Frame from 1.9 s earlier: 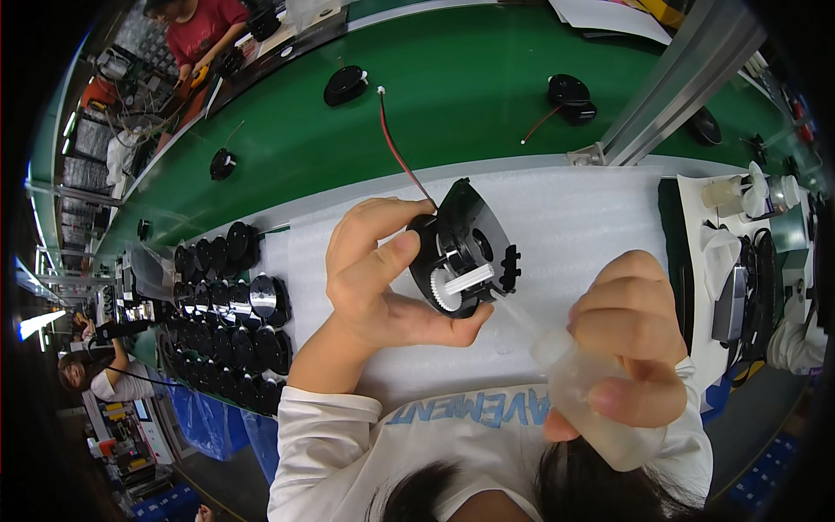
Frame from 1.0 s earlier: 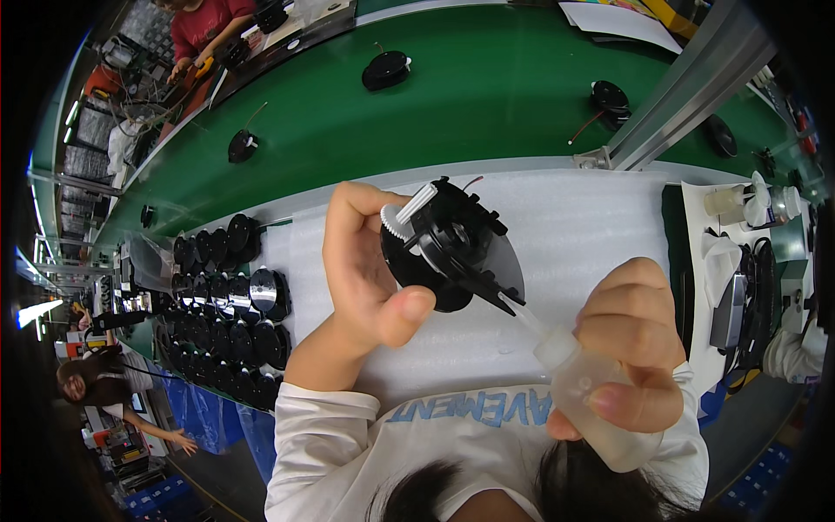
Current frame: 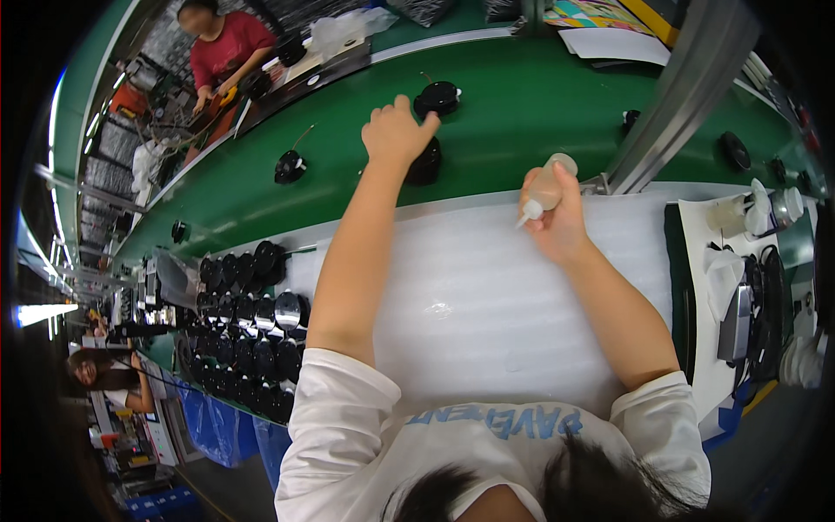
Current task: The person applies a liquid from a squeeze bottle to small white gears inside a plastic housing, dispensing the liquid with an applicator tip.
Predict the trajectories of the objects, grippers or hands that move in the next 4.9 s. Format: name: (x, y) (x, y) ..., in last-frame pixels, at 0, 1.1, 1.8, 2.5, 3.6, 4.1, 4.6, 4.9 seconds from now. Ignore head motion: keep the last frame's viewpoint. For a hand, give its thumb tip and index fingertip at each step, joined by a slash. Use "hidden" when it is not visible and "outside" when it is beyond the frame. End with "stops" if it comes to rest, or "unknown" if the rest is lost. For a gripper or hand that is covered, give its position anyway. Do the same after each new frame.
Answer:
translucent squeeze bottle: (547, 187) (511, 183) (584, 259) (564, 403) (554, 407) (547, 407) (546, 399) (546, 397)
black gear housing with wire: (437, 99) (399, 116) (419, 249) (454, 309) (451, 301) (435, 290) stops
left hand: (431, 118)/(405, 106) (381, 131)/(350, 114) (441, 261)/(394, 247) (449, 329)/(450, 327) (452, 324)/(444, 286) (472, 323)/(403, 270) (471, 346)/(416, 265) (463, 348)/(419, 269)
right hand: (559, 165)/(533, 187) (514, 163)/(492, 191) (574, 288)/(547, 233) (522, 450)/(556, 391) (520, 440)/(551, 396) (509, 416)/(540, 400) (509, 411)/(539, 394) (510, 405)/(537, 389)

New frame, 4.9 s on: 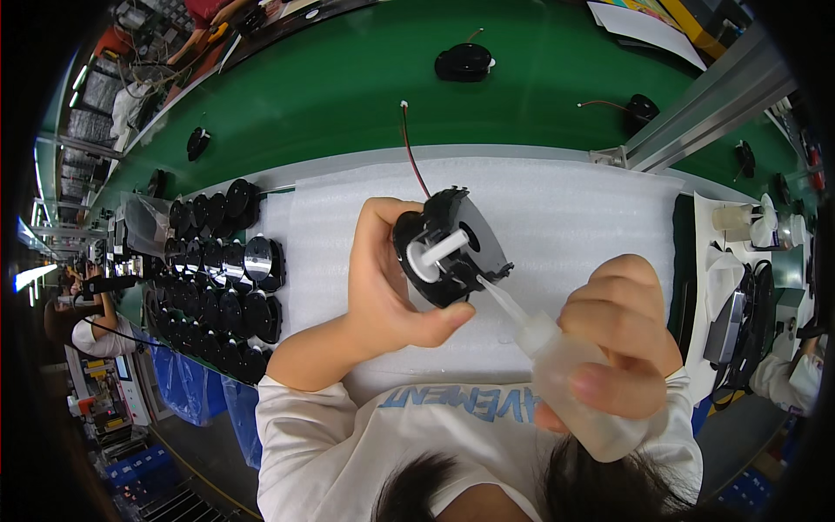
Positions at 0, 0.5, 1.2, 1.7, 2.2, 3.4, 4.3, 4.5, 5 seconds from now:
translucent squeeze bottle: (581, 389) (577, 381) (611, 284) (542, 159) (551, 162) (623, 359) (597, 370) stops
black gear housing with wire: (447, 249) (430, 232) (393, 165) (481, 104) stops
black gear housing with wire: (463, 63) (463, 63) (463, 63) (463, 63) (594, 64) (507, 231) (485, 206) (482, 209) (483, 221)
left hand: (471, 315)/(425, 215) (417, 283)/(434, 202) (373, 182)/(411, 149) (481, 96)/(437, 71) (573, 91)/(541, 47) (473, 293)/(495, 241) (492, 262)/(457, 209) (493, 279)/(453, 181) (488, 298)/(454, 192)
right hand: (530, 392)/(579, 381) (526, 389)/(569, 369) (582, 333)/(577, 247) (555, 135)/(526, 162) (568, 139)/(528, 164) (557, 410)/(627, 335) (543, 380)/(595, 360) (544, 389)/(601, 370) (544, 390)/(597, 365)

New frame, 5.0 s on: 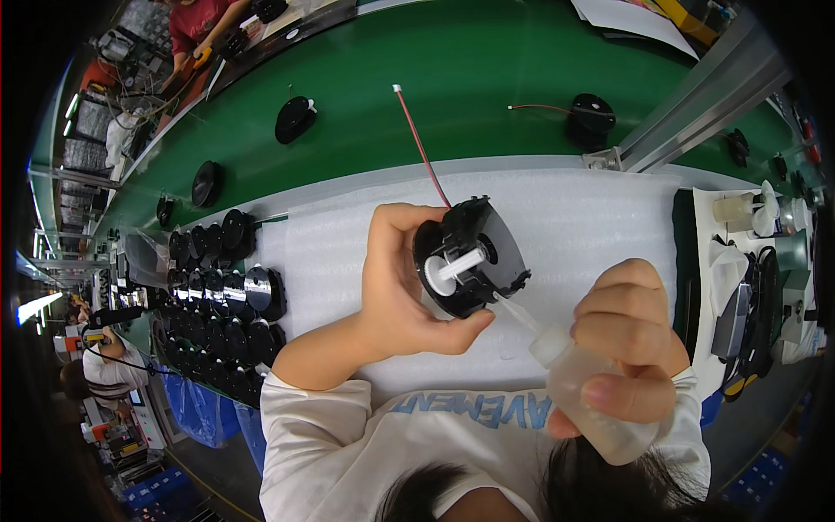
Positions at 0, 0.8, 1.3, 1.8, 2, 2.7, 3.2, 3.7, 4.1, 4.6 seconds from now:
translucent squeeze bottle: (595, 395) (591, 387) (540, 173) (546, 169) (543, 171) (686, 349) (636, 376) (620, 395) (598, 389) (608, 397)
black gear housing with wire: (467, 257) (439, 243) (450, 94) (477, 98) stops
black gear housing with wire: (295, 119) (295, 119) (295, 119) (366, 96) (375, 87) (506, 247) (497, 250) (481, 246) (451, 220) (463, 226)
left hand: (486, 319)/(442, 217) (413, 280)/(466, 215) (475, 114)/(423, 90) (380, 105)/(356, 83) (389, 112)/(365, 82) (482, 284)/(489, 292) (482, 306)/(498, 313) (477, 295)/(493, 303) (431, 264)/(415, 191) (478, 264)/(441, 213)
right hand: (542, 414)/(593, 393) (543, 431)/(594, 378) (561, 157)/(525, 172) (556, 151)/(525, 165) (554, 156)/(521, 169) (634, 439)/(702, 301) (562, 421)/(639, 341) (551, 405)/(622, 376) (539, 419)/(599, 373) (550, 442)/(623, 392)

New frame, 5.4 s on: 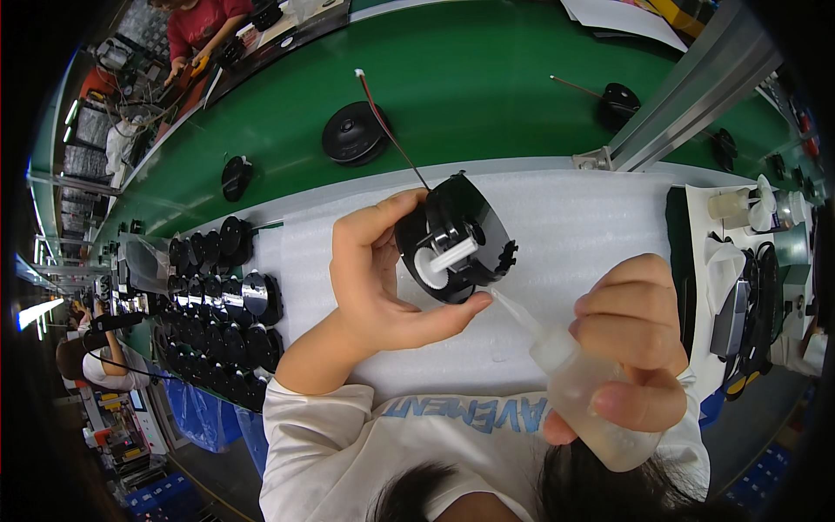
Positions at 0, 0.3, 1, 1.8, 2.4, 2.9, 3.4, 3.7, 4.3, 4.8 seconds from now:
translucent squeeze bottle: (595, 401) (590, 397) (590, 397) (589, 214) (653, 335) (605, 384) (599, 387) (598, 199) (521, 161) (495, 153)
black gear housing with wire: (453, 240) (457, 252) (435, 246) (387, 193) (420, 226) (434, 240) (426, 240) (418, 194) (298, 134) (515, 122)
black gear housing with wire: (236, 177) (236, 177) (236, 177) (236, 177) (236, 177) (236, 177) (236, 177) (236, 177) (236, 177) (450, 115)
left hand: (481, 302)/(415, 201) (484, 314)/(422, 208) (436, 315)/(397, 202) (337, 195)/(406, 172) (392, 262)/(400, 195) (423, 281)/(417, 209) (408, 272)/(419, 199) (404, 222)/(383, 164) (337, 122)/(287, 123) (413, 137)/(381, 108)
right hand: (544, 447)/(609, 400) (535, 443)/(600, 396) (542, 436)/(598, 393) (628, 207)/(555, 195) (640, 401)/(670, 266) (546, 440)/(614, 363) (543, 438)/(611, 373) (632, 177)/(564, 190) (533, 140)/(504, 166) (496, 137)/(478, 154)

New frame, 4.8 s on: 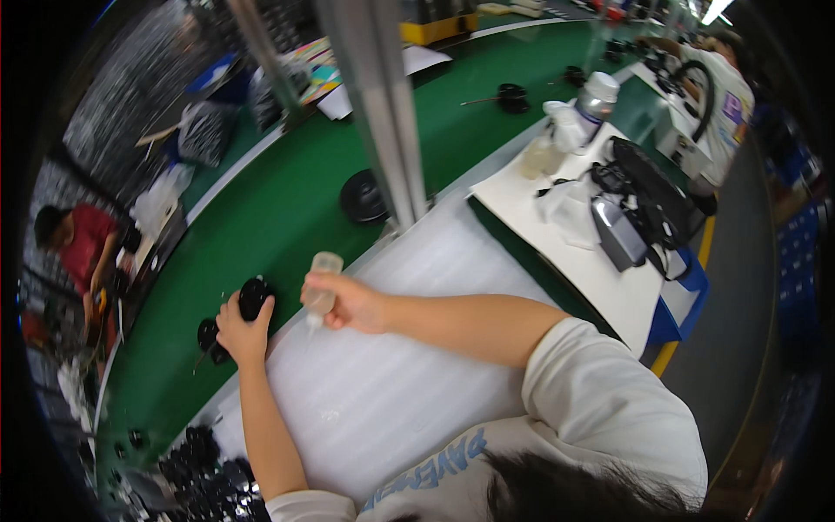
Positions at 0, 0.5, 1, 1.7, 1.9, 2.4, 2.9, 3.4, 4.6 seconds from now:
translucent squeeze bottle: (321, 286) (317, 283) (315, 286) (317, 285) (318, 285) (317, 289) (328, 281) (374, 314) (388, 308)
black gear housing with wire: (254, 299) (239, 299) (247, 327) (279, 338) (278, 334) (276, 332) (267, 331) (149, 492) outside
left hand: (272, 303)/(240, 293) (244, 310)/(214, 296) (255, 336)/(214, 329) (282, 326)/(233, 315) (286, 328)/(235, 316) (283, 331)/(233, 319) (288, 327)/(235, 319) (288, 334)/(221, 338) (313, 433)/(274, 435)
right hand: (313, 275)/(312, 295) (304, 277)/(308, 297) (305, 282)/(307, 302) (306, 279)/(306, 299) (309, 278)/(307, 299) (308, 282)/(305, 302) (318, 278)/(311, 292) (389, 338)/(352, 307) (398, 286)/(366, 298)

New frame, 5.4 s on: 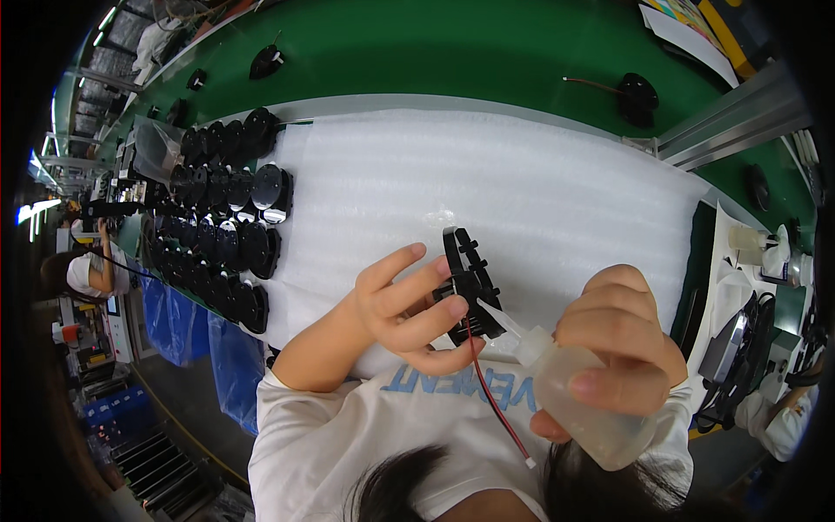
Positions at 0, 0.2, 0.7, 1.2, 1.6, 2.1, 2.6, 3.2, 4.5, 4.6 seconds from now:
translucent squeeze bottle: (587, 399) (587, 400) (582, 406) (561, 407) (559, 400) (551, 390) (550, 384) (564, 379) (616, 217) (653, 271)
black gear housing with wire: (468, 287) (472, 292) (465, 279) (452, 264) (440, 247) (442, 253) (431, 244) (403, 221) (550, 51) (550, 51)
black gear housing with wire: (266, 61) (266, 61) (266, 61) (266, 61) (266, 61) (266, 61) (266, 61) (266, 61) (428, 41) (442, 108)
left hand: (468, 299)/(481, 346) (472, 305)/(482, 351) (466, 306)/(478, 339) (451, 291)/(438, 270) (461, 288)/(409, 211) (466, 310)/(413, 212) (450, 312)/(407, 207) (408, 275)/(376, 188) (440, 73)/(407, 14) (448, 160)/(412, 87)
right hand: (525, 409)/(578, 384) (525, 406)/(577, 388) (527, 401)/(569, 389) (512, 404)/(556, 401) (511, 404)/(554, 402) (504, 385)/(539, 386) (508, 376)/(543, 379) (508, 372)/(546, 366) (611, 216)/(583, 173) (617, 304)/(638, 217)

